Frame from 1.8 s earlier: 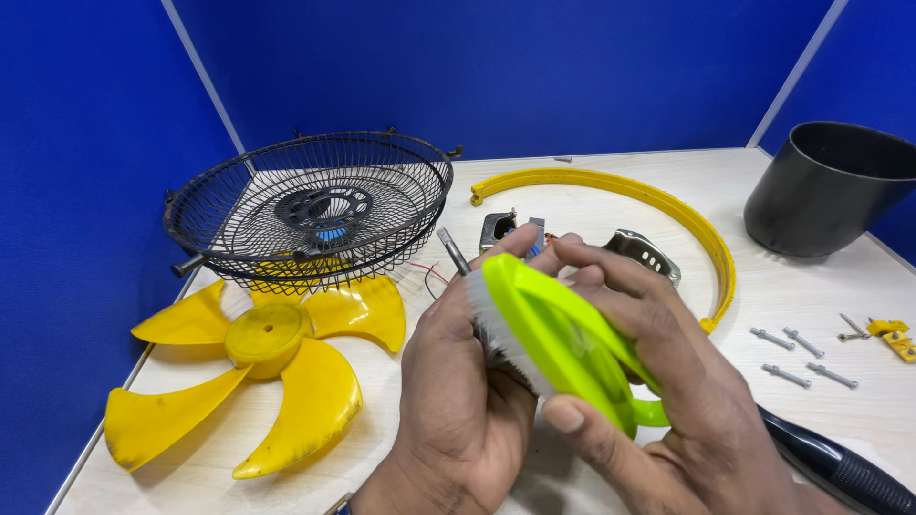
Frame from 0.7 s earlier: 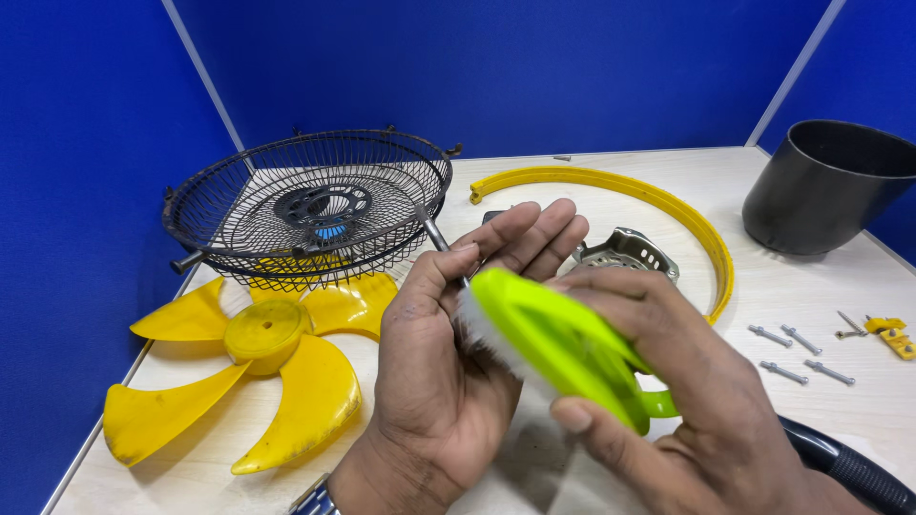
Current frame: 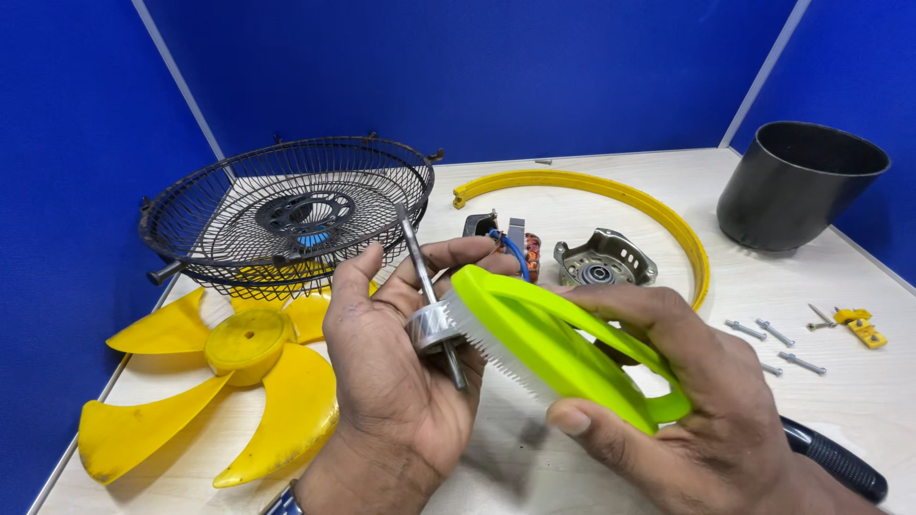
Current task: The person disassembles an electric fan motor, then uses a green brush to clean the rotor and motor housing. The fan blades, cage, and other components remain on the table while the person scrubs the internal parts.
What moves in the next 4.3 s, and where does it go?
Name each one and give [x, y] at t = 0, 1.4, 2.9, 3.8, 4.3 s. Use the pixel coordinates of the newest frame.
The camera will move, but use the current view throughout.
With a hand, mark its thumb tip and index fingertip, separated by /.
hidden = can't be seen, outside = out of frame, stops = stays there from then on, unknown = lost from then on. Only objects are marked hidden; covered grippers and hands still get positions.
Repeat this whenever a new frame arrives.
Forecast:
green scrub brush: [555, 348] [707, 248] [621, 256] [582, 304] [588, 307]
metal rotor with shaft: [437, 325] [588, 329] [509, 277] [486, 290] [474, 306]
left hand: [368, 250]/[472, 247] [593, 326]/[597, 315] [523, 290]/[503, 248] [462, 283]/[477, 259] [430, 281]/[485, 297]
right hand: [555, 406]/[574, 294] [636, 274]/[664, 216] [592, 291]/[629, 223] [575, 348]/[582, 251] [570, 347]/[586, 248]

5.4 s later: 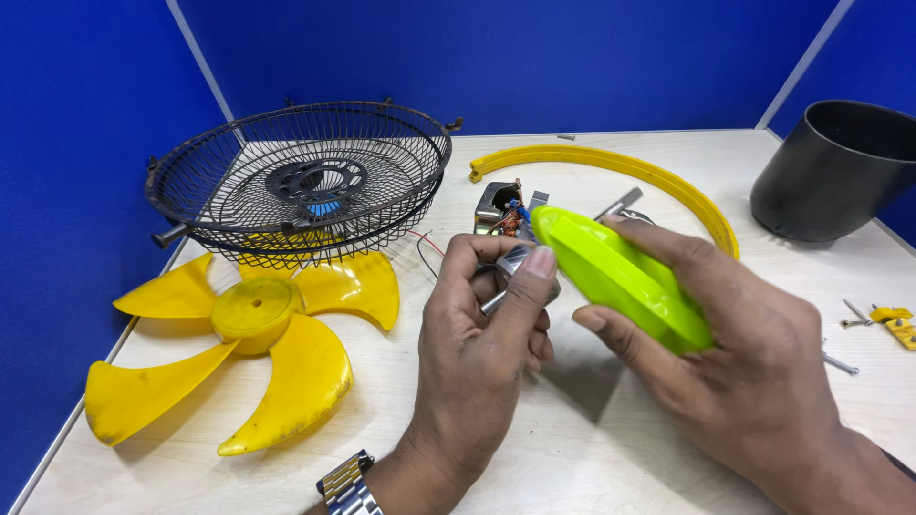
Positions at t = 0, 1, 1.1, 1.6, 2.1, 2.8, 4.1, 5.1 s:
green scrub brush: [620, 276] [642, 270] [668, 243] [656, 263] [666, 251] [648, 290] [672, 262] [667, 260]
metal rotor with shaft: [521, 269] [562, 282] [568, 284] [582, 293] [551, 273] [558, 307] [585, 302] [580, 284]
left hand: [542, 261]/[536, 267] [548, 319]/[554, 262] [554, 325]/[570, 277] [592, 332]/[563, 256] [582, 286]/[566, 254] [516, 248]/[567, 343] [610, 341]/[567, 266] [597, 295]/[601, 266]
right hand: [594, 315]/[629, 224] [616, 305]/[645, 234] [640, 271]/[659, 217] [660, 273]/[638, 209] [638, 294]/[667, 211] [614, 327]/[637, 242] [642, 292]/[652, 234] [637, 301]/[652, 233]

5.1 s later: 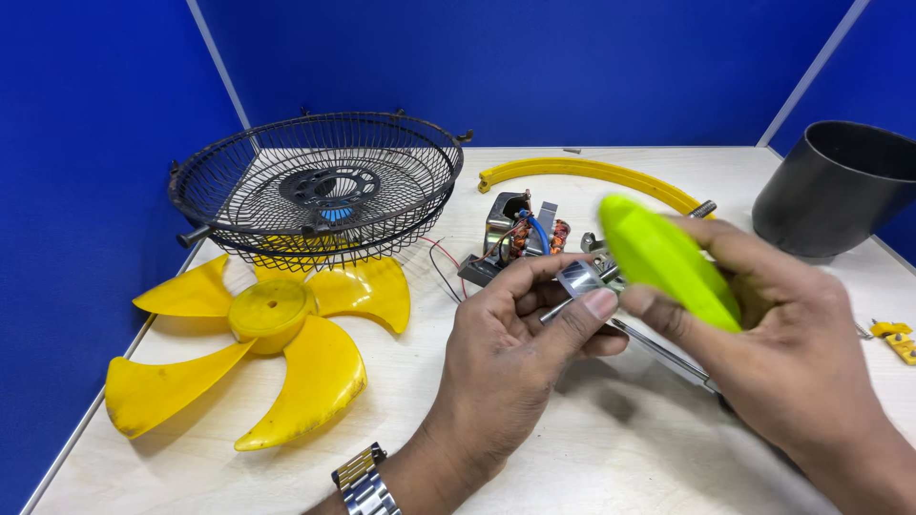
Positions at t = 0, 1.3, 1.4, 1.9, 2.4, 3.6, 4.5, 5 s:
green scrub brush: [667, 263] [689, 259] [675, 269] [689, 247] [650, 276] [671, 278] [681, 254] [699, 249]
metal rotor with shaft: [582, 286] [597, 309] [583, 312] [575, 289] [582, 296] [592, 287] [588, 285] [626, 322]
left hand: [599, 296]/[603, 268] [573, 284]/[648, 326] [557, 268]/[630, 317] [611, 311]/[597, 275] [594, 331]/[579, 260] [621, 324]/[598, 251] [608, 317]/[593, 249] [610, 297]/[621, 302]
right hand: [637, 303]/[652, 238] [651, 293]/[676, 226] [650, 306]/[663, 232] [653, 281]/[661, 230] [628, 321]/[631, 253] [627, 319]/[641, 235] [651, 286]/[654, 221] [660, 286]/[674, 223]

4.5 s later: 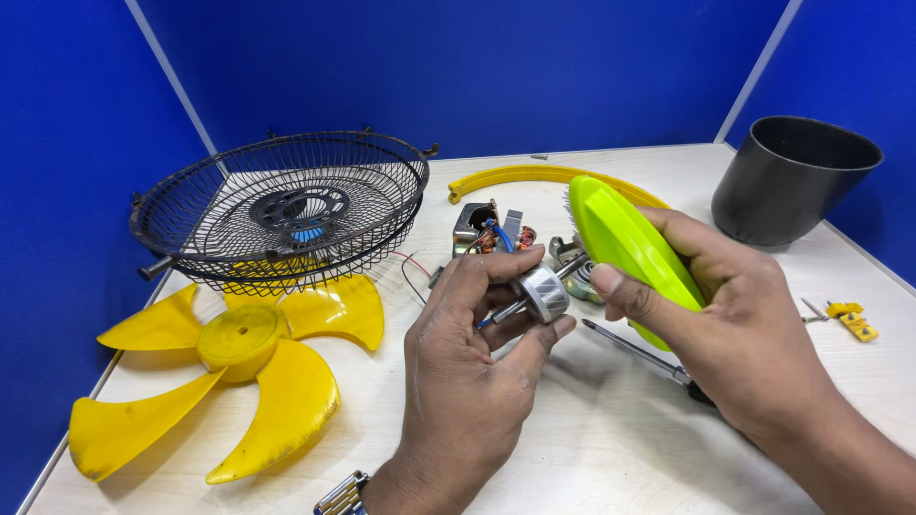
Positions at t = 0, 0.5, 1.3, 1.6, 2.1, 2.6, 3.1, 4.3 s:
green scrub brush: [631, 255] [647, 249] [667, 233] [644, 241] [677, 219] [722, 183] [795, 165] [692, 224]
metal rotor with shaft: [542, 293] [583, 326] [550, 301] [548, 303] [534, 291] [537, 301] [514, 301] outside
left hand: [564, 323]/[544, 257] [565, 302]/[581, 305] [582, 336]/[545, 278] [583, 336]/[540, 284] [547, 291]/[541, 266] [502, 267]/[549, 297] [473, 252]/[521, 301] [263, 493]/[182, 481]
right hand: [604, 288]/[605, 224] [613, 288]/[624, 225] [626, 266]/[642, 212] [611, 279]/[624, 218] [659, 230]/[628, 196] [709, 176]/[693, 148] [874, 126]/[762, 139] [650, 245]/[666, 199]

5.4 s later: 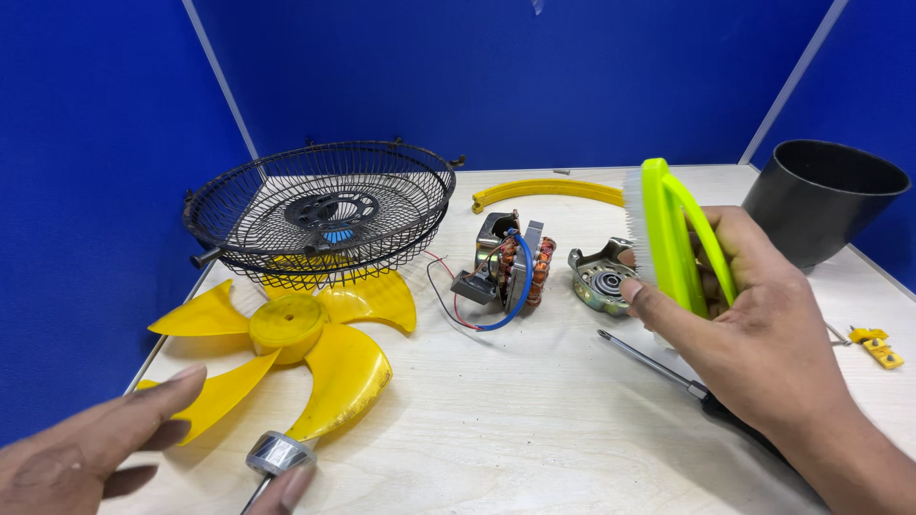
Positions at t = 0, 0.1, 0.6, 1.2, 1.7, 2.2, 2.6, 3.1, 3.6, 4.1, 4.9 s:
green scrub brush: [670, 240] [657, 248] [663, 264] [673, 248] [781, 218] [813, 214] [551, 241] [580, 237] [567, 263] [545, 287] [590, 274]
metal motor housing cover: [605, 278] [605, 278] [605, 278] [605, 278] [646, 274] [612, 215] [497, 238] [515, 235] [507, 243] [511, 230] [504, 251]
left hand: [202, 493]/[203, 374] [228, 443]/[207, 346] [551, 320]/[526, 222] [550, 351]/[549, 258] [663, 353]/[635, 257] [593, 178]/[607, 177] [435, 193]/[512, 161] [452, 202]/[526, 182] [452, 206]/[527, 183] [451, 218]/[526, 193] [447, 222]/[513, 219]
right hand: [625, 288]/[666, 250] [621, 300]/[657, 247] [625, 304]/[666, 244] [631, 301]/[669, 257] [731, 223]/[761, 194] [835, 201]/[823, 181] [548, 283]/[562, 193] [554, 270]/[585, 202] [551, 300]/[577, 224] [549, 330]/[571, 256] [572, 308]/[594, 247]

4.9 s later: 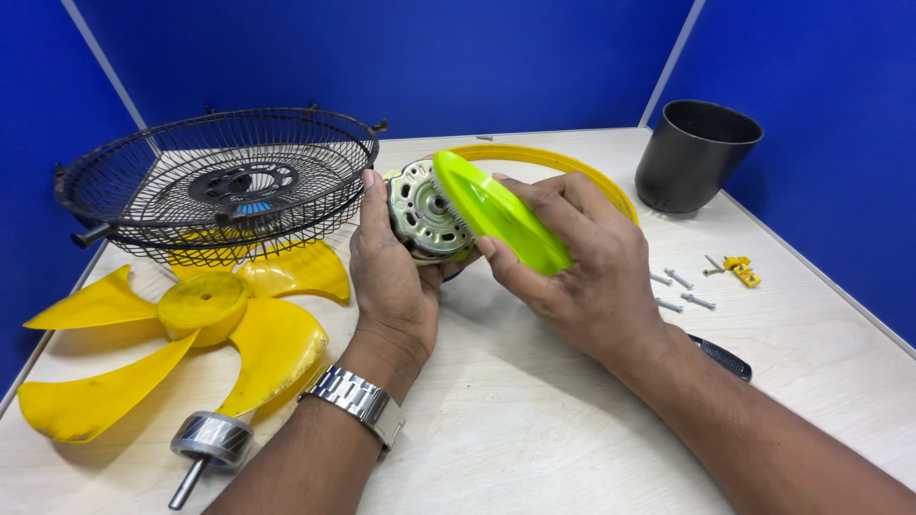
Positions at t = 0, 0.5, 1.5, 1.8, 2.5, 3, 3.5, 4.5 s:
green scrub brush: [501, 215] [475, 244] [493, 217] [496, 207] [497, 264] [544, 189] [520, 212] [473, 237]
metal motor housing cover: [426, 210] [435, 191] [434, 213] [435, 212] [434, 207] [437, 186] [434, 196] [399, 208]
left hand: [360, 174]/[429, 172] [369, 166]/[435, 166] [375, 167]/[441, 188] [377, 169]/[445, 192] [357, 174]/[443, 182] [375, 161]/[445, 138] [403, 152]/[433, 141] [334, 154]/[370, 177]
right hand: [486, 249]/[503, 189] [474, 286]/[478, 211] [483, 261]/[495, 196] [484, 252]/[504, 193] [509, 308]/[480, 240] [550, 213]/[547, 160] [526, 239]/[530, 183] [454, 280]/[473, 211]

